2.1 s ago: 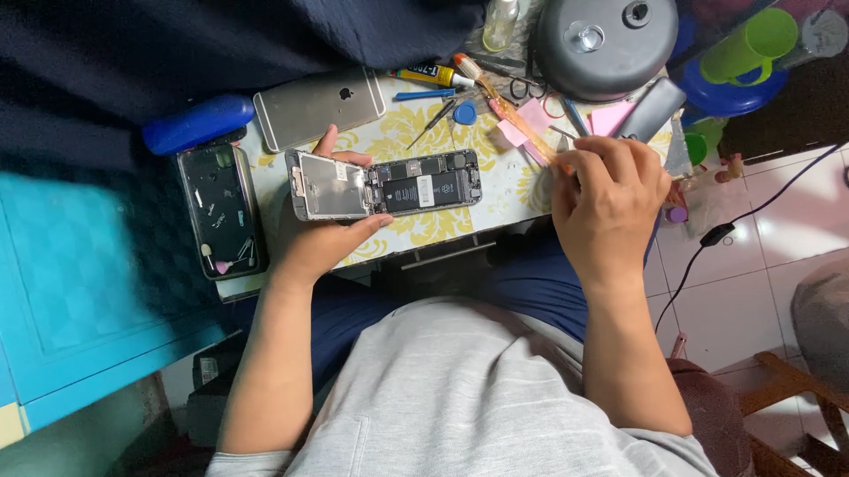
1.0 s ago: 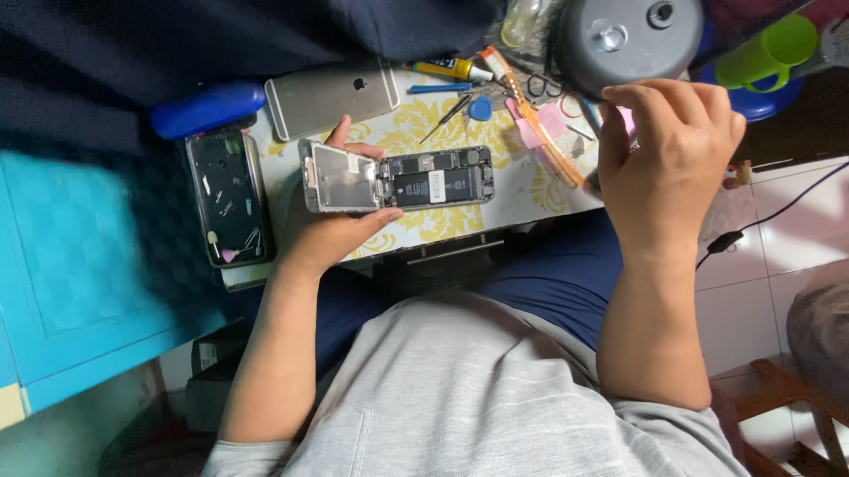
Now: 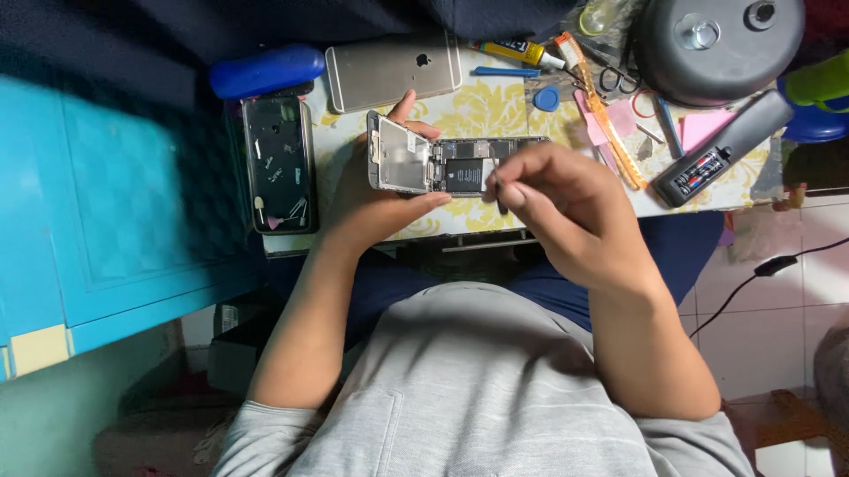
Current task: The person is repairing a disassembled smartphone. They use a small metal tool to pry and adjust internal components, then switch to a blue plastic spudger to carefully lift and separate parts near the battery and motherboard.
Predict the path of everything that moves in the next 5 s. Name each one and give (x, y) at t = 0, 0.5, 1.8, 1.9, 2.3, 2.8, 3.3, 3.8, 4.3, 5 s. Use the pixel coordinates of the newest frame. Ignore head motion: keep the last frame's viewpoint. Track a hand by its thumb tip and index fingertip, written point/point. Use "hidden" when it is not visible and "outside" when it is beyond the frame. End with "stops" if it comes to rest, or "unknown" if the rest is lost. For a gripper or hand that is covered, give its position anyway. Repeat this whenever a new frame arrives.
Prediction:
opened smartphone with raised screen: (451, 166) (451, 166) (456, 161) (456, 161) (454, 159) (455, 157) (449, 152) (442, 152) (469, 163) (513, 173)
short black screwdriver: (499, 197) hidden (543, 114) stops
slim dark precision screwdriver: hidden hidden (635, 121) (636, 124) (649, 136) (588, 148) (515, 83) (454, 97) (512, 137) (556, 143)
left hand: (447, 198)/(413, 94) (452, 195)/(409, 97) (452, 191)/(418, 101) (451, 192)/(418, 99) (447, 191)/(412, 93) (451, 188)/(414, 88) (441, 178)/(411, 82) (438, 178)/(405, 81) (463, 185)/(449, 87) (502, 186)/(525, 108)
right hand: (506, 188)/(497, 187) (513, 147)/(509, 152) (637, 127)/(676, 81) (645, 129)/(687, 88) (644, 137)/(705, 108) (586, 156)/(610, 116) (511, 95)/(524, 57) (456, 102)/(454, 80) (520, 141)/(532, 123) (560, 149)/(575, 137)

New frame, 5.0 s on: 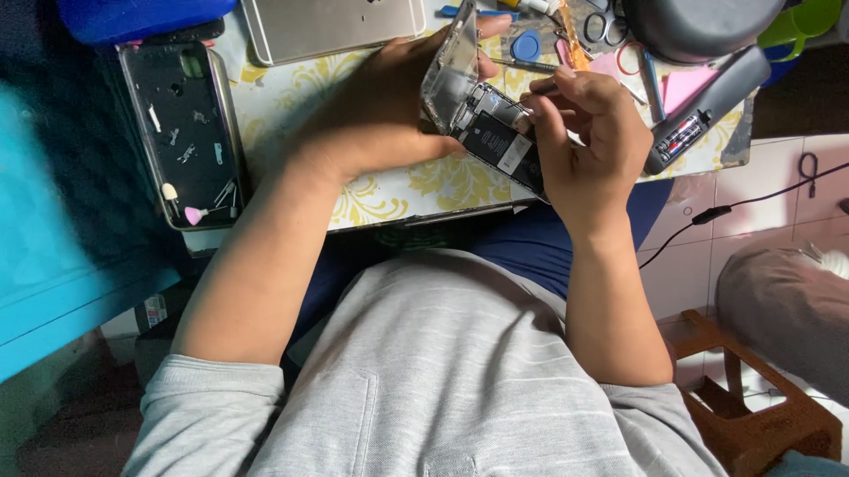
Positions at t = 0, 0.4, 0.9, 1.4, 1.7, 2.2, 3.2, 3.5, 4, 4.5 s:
slim dark precision screwdriver: (539, 91) (548, 92) (533, 89) (508, 91) (512, 76) (504, 75) (521, 86) (522, 85) (525, 76) (527, 77)
left hand: (472, 143)/(502, 44) (470, 154)/(503, 74) (464, 156)/(500, 75) (481, 148)/(516, 76) (471, 140)/(497, 68) (476, 143)/(512, 50) (472, 147)/(507, 52) (470, 149)/(507, 58) stops
right hand: (542, 99)/(563, 84) (551, 98)/(562, 80) (535, 98)/(552, 84) (512, 92)/(521, 97) (521, 79)/(531, 87) (505, 84)/(516, 78) (522, 84)/(529, 83) (524, 83)/(529, 82) (528, 80)/(528, 59) (528, 82)/(532, 50)

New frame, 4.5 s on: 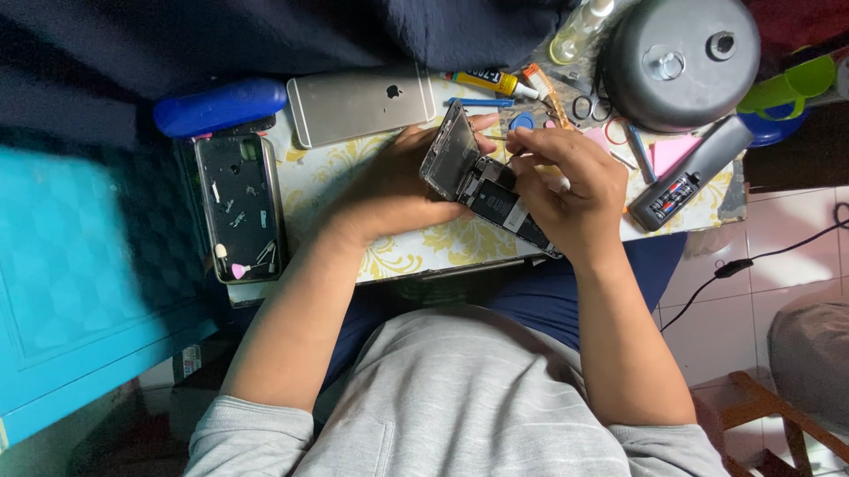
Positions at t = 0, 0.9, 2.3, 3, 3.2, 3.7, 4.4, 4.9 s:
slim dark precision screwdriver: (516, 154) (525, 151) (561, 139) (564, 161) (570, 161) (570, 159) (539, 156) (533, 158)
right hand: (518, 157)/(517, 133) (523, 147)/(531, 125) (571, 129)/(605, 120) (572, 159)/(598, 155) (576, 156)/(606, 156) (587, 147)/(612, 148) (544, 152)/(559, 146) (532, 155)/(550, 153)

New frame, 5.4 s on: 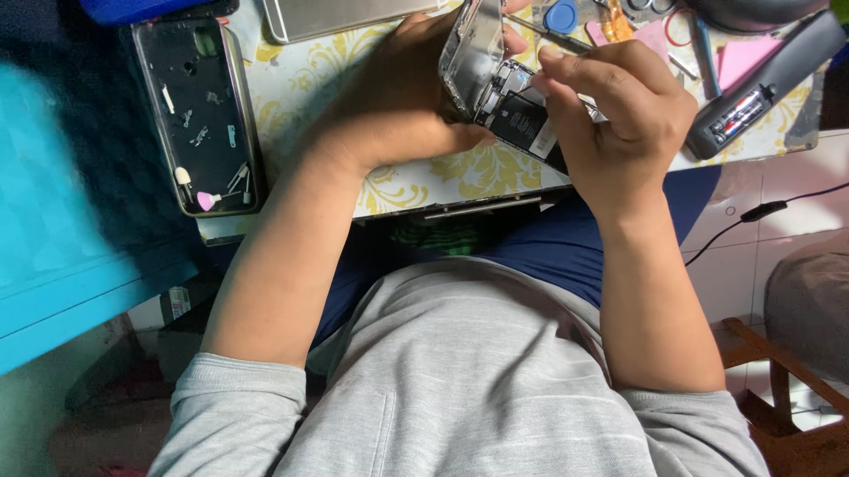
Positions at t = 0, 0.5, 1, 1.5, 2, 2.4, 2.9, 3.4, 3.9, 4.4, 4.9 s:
slim dark precision screwdriver: (541, 76) (531, 71) (524, 71) (531, 62) (527, 70) (528, 59) (537, 54) (539, 62) (553, 60) stops
left hand: (487, 136)/(516, 51) (493, 127)/(521, 48) (487, 129)/(521, 45) (502, 123)/(530, 24) (487, 135)/(516, 47) (486, 126)/(512, 16) (489, 120)/(511, 23) (486, 123)/(524, 43) (496, 121)/(519, 41) stops
right hand: (540, 73)/(553, 66) (530, 74)/(543, 75) (537, 73)/(536, 69) (541, 62)/(553, 34) (537, 69)/(534, 56) (545, 59)/(532, 40) (556, 53)/(551, 17) (559, 51)/(558, 36) (583, 55)/(564, 14) (586, 56)/(562, 22) (551, 48)/(558, 27)

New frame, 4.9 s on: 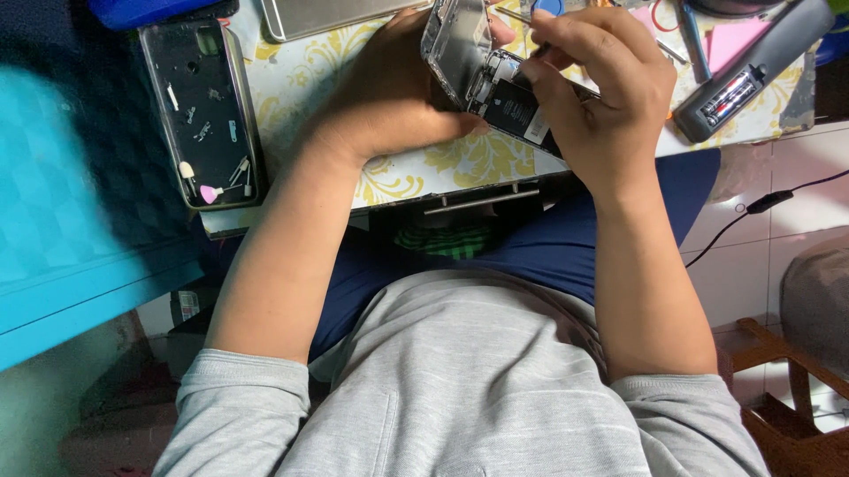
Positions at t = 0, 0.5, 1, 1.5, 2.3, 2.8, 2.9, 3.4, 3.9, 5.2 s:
opened smartphone with raised screen: (504, 95) (506, 93) (503, 96) (499, 94) (505, 97) (512, 90) (510, 90) (471, 112) (450, 113) (446, 118)
slim dark precision screwdriver: (536, 54) (553, 39) (563, 30) hidden hidden (620, 52) (617, 51) (601, 46) stops
pink metal tweezers: (589, 33) (589, 33) (589, 33) (589, 33) (589, 33) (589, 33) (589, 33) (589, 33) (589, 33) (557, 141)
left hand: (481, 118)/(506, 44) (483, 115)/(511, 43) (474, 114)/(504, 46) (485, 120)/(509, 36) (494, 119)/(511, 40) (484, 120)/(509, 38) (483, 122)/(509, 41) (451, 152)/(446, 26) (439, 154)/(408, 22) (436, 156)/(408, 30)
right hand: (532, 46)/(537, 24) (550, 46)/(556, 8) (568, 60)/(541, 52) (513, 81)/(517, 84) (561, 70)/(554, 68) (610, 50)/(588, 43) (628, 49)/(588, 33) (686, 19)/(660, 6) (621, 83)/(626, 70) (503, 131)/(510, 112)

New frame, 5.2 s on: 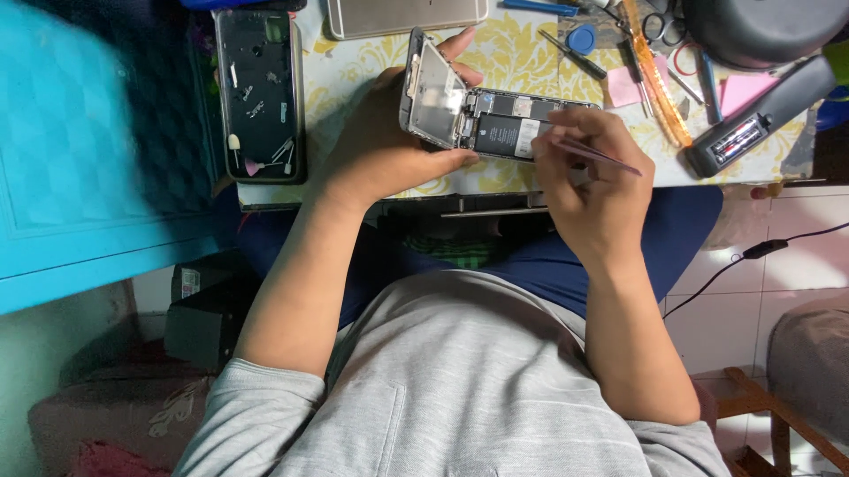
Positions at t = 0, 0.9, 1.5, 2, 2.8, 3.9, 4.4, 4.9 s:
opened smartphone with raised screen: (491, 122) (502, 122) (504, 124) (505, 124) (507, 123) stops
pink metal tweezers: (593, 154) (527, 170) (527, 165) (549, 176) (549, 176) (578, 186) stops
left hand: (474, 157)/(471, 37) (474, 160)/(478, 44) (470, 155)/(483, 46) (478, 164)/(481, 44) (479, 162)/(485, 44) (486, 163)/(489, 43) stops
right hand: (543, 139)/(552, 123) (512, 143)/(526, 164) (516, 142)/(525, 167) (536, 150)/(547, 166) (535, 145)/(546, 170) (559, 165)/(575, 192) stops

